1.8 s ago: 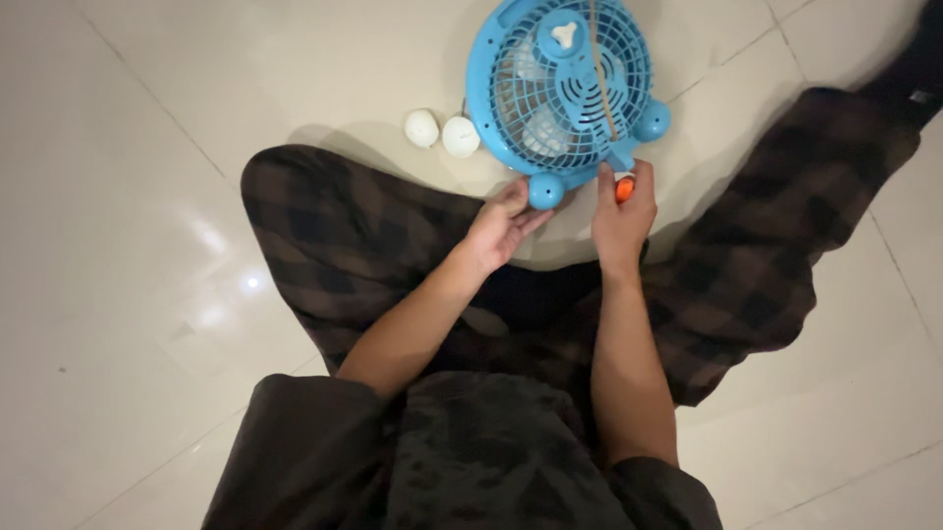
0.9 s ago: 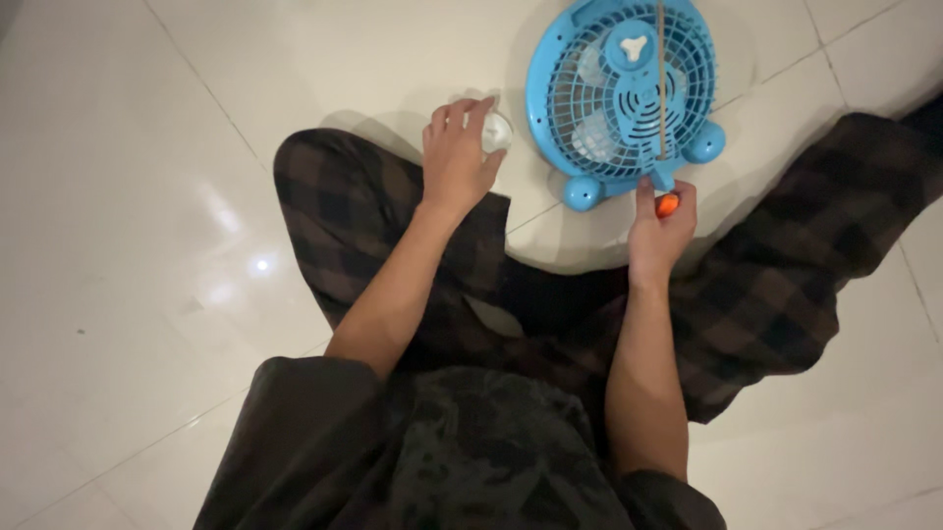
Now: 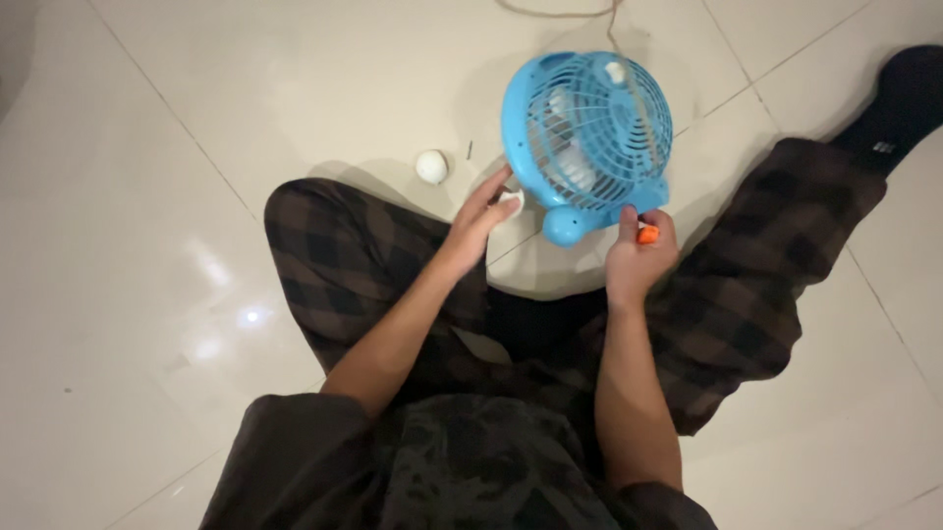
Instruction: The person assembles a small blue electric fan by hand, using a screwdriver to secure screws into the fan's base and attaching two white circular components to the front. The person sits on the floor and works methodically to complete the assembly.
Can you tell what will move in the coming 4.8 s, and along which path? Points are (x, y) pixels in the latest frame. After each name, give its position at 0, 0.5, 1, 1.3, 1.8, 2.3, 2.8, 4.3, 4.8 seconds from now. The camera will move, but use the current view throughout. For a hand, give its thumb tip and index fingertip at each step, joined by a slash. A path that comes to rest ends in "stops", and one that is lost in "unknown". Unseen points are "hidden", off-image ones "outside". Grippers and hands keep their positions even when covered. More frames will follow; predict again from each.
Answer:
white round plastic cap: (511, 203) (582, 245) (558, 220) (549, 191) (551, 188) (539, 208) (506, 169) (589, 166) (580, 166)
orange-handled screwdriver: (647, 234) (630, 246) (615, 256) (629, 257) (628, 258) (628, 266) (624, 268) (658, 252) (668, 248)
left hand: (514, 199)/(509, 163) (604, 265)/(606, 199) (572, 238)/(565, 196) (572, 219)/(559, 164) (571, 216)/(557, 162) (559, 230)/(544, 181) (526, 194)/(495, 149) (604, 183)/(580, 148) (459, 135)/(457, 111)
right hand: (628, 210)/(637, 220) (601, 217)/(579, 210) (635, 227)/(638, 213) (653, 223)/(671, 200) (648, 221)/(651, 203) (646, 227)/(632, 229) (644, 227)/(630, 237) (648, 224)/(638, 232) (653, 225)/(644, 231)

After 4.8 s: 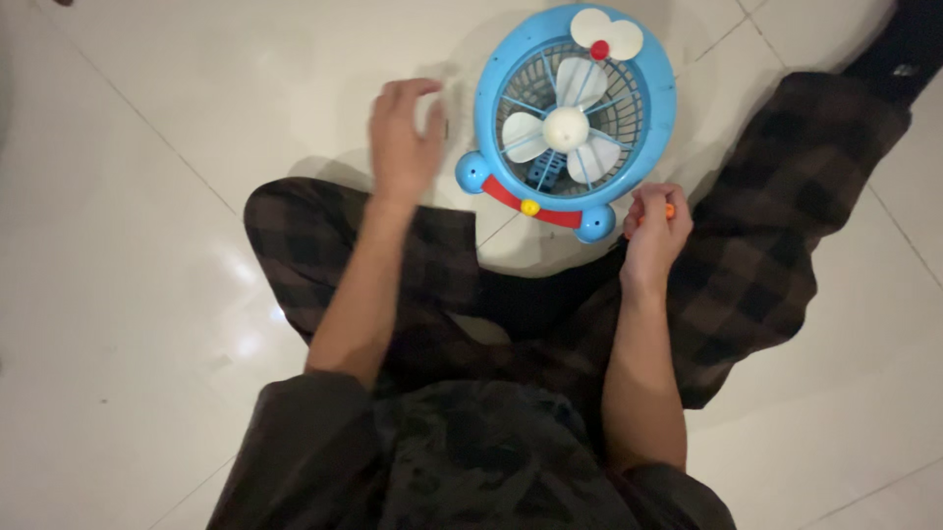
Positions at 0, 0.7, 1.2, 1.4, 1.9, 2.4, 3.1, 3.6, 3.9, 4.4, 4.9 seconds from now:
white round plastic cap: (564, 128) (564, 128) (586, 154) (593, 179) (583, 204) (583, 225) (677, 184) (627, 201) (638, 211) (641, 205) (635, 203)
white round plastic cap: (418, 142) (435, 131) (497, 169) (530, 181) (551, 201) (552, 221) (438, 167) (446, 166) (467, 178) stops
orange-handled screwdriver: (667, 212) (604, 194) (622, 202) (632, 225) (621, 247) (614, 271) (697, 233) (647, 237) (667, 230) (656, 230) (646, 230)
left hand: (439, 109)/(434, 85) (448, 159)/(434, 109) (506, 205)/(505, 138) (538, 221)/(539, 145) (562, 242)/(566, 163) (560, 250)/(569, 187) (432, 159)/(460, 147) (462, 161)/(464, 159) (498, 186)/(465, 169) (485, 170)/(481, 178) (489, 171)/(483, 181)
right hand: (650, 189)/(641, 196) (586, 172)/(602, 147) (576, 183)/(602, 127) (580, 212)/(614, 150) (566, 226)/(600, 197) (577, 223)/(591, 227) (645, 204)/(704, 156) (611, 211)/(632, 194) (643, 194)/(642, 205) (666, 180)/(640, 182) (618, 211)/(644, 178)

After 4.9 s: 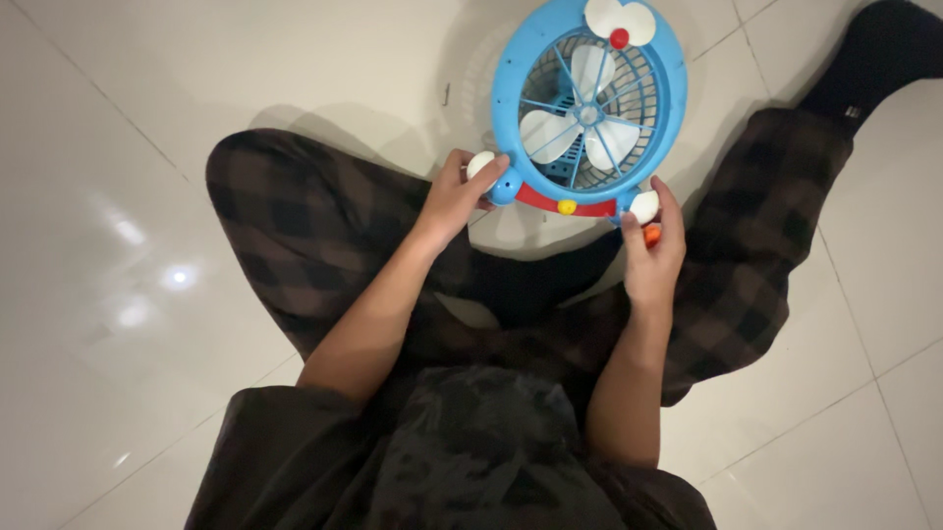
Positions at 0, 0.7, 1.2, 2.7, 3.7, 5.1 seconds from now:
white round plastic cap: (482, 168) (480, 167) (478, 167) (497, 178) (501, 184) (503, 187)
left hand: (501, 159)/(487, 167) (499, 160)/(485, 167) (498, 162)/(483, 167) (513, 207)/(504, 148) (522, 212)/(497, 159) (521, 212)/(501, 160)
right hand: (626, 212)/(654, 182) (611, 223)/(647, 185) (628, 207)/(637, 194) stops

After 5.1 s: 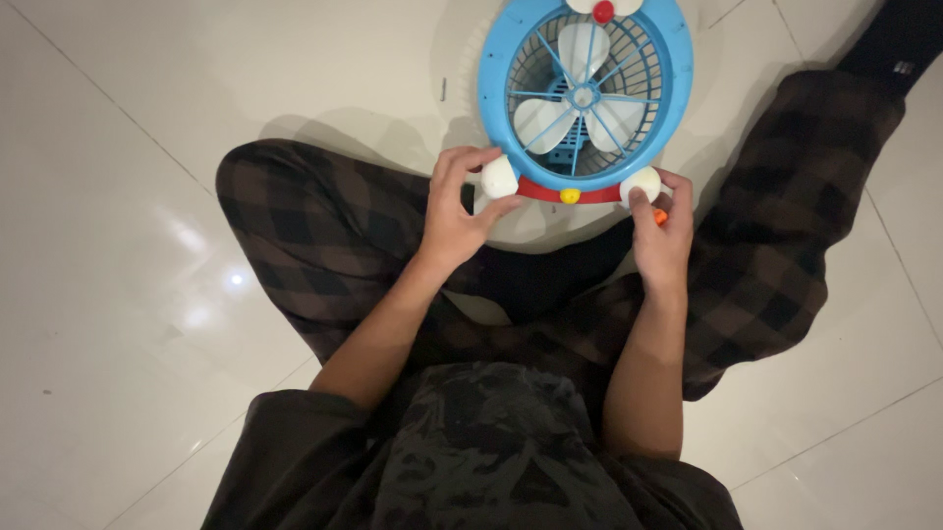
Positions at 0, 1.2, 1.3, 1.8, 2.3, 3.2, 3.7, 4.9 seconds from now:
left hand: (521, 202)/(495, 151) (530, 195)/(479, 161) (531, 196)/(480, 160) (510, 185)/(476, 168) (506, 190)/(488, 158) (504, 178)/(497, 153) (498, 177)/(492, 153) (438, 89)/(430, 88)
right hand: (637, 191)/(652, 175) (634, 191)/(651, 175) (635, 190)/(651, 174) (636, 191)/(651, 175) (635, 192)/(652, 175) (635, 187)/(649, 173) (648, 178)/(646, 171) (636, 172)/(643, 160)

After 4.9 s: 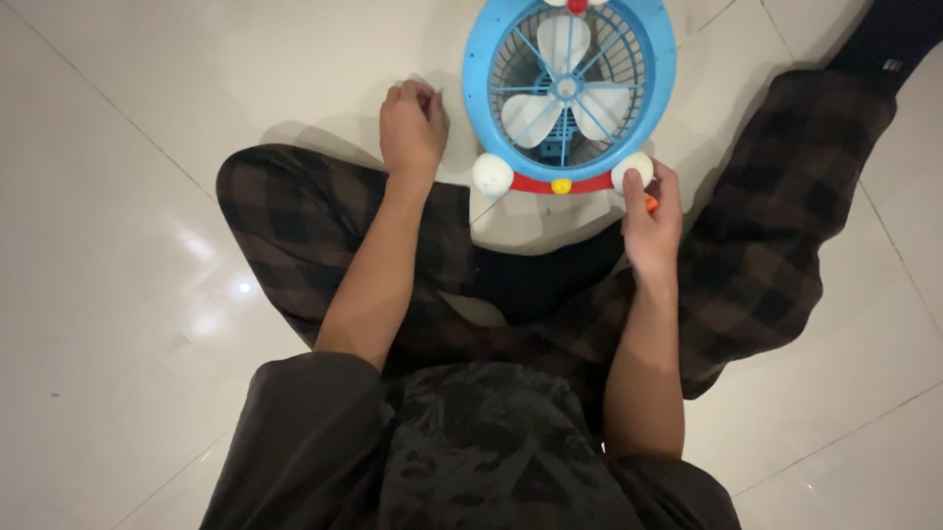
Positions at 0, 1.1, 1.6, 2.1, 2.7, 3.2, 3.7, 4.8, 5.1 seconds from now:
small blue electric fan: (567, 82) (563, 73) (563, 73) (551, 72) (549, 64) (508, 22) (506, 17) (491, 18) (491, 24)
white round plastic cap: (632, 172) (627, 165) (627, 165) (613, 171) hidden hidden hidden hidden hidden
orange-handled screwdriver: (651, 203) (566, 219) (668, 207) (659, 144) (633, 154) (515, 196) (561, 142) (555, 127) (557, 135)
left hand: (437, 97)/(429, 96) (444, 103)/(432, 88) (430, 90)/(435, 87) (426, 63)/(441, 66) (411, 43)/(429, 41) outside (407, 20)/(436, 37) outside outside
right hand: (632, 173)/(639, 162) (545, 209)/(551, 209) (655, 166)/(658, 166) (625, 116)/(628, 105) (584, 146)/(626, 110) (488, 197)/(497, 147) (534, 127)/(577, 56) (529, 104)/(567, 47) (532, 128)/(561, 64)

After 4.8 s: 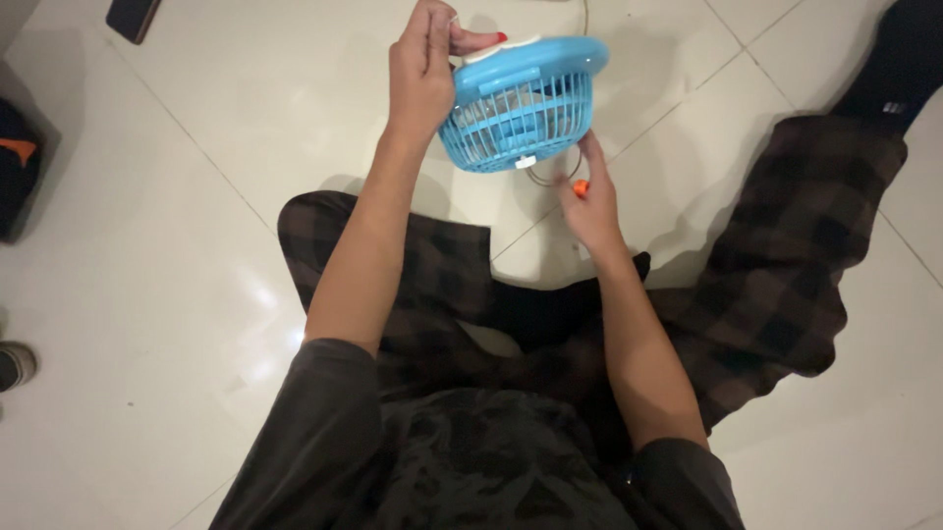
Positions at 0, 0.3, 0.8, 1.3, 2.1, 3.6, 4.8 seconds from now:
small blue electric fan: (522, 103) (522, 107) (521, 108) (512, 103) (515, 102) (551, 128) (551, 128)
orange-handled screwdriver: (581, 190) (583, 197) (594, 210) (582, 206) (581, 210) (660, 212) (658, 211)
left hand: (442, 11)/(460, 21) (442, 11)/(461, 27) (428, 10)/(439, 16) (416, 4)/(430, 8) (417, 3)/outside (479, 166)/(458, 140) (496, 143)/(475, 139)
right hand: (556, 171)/(589, 123) (560, 191)/(584, 136) (569, 197)/(592, 147) (557, 197)/(589, 140) (559, 206)/(592, 141) (674, 179)/(669, 174) (676, 179)/(665, 180)

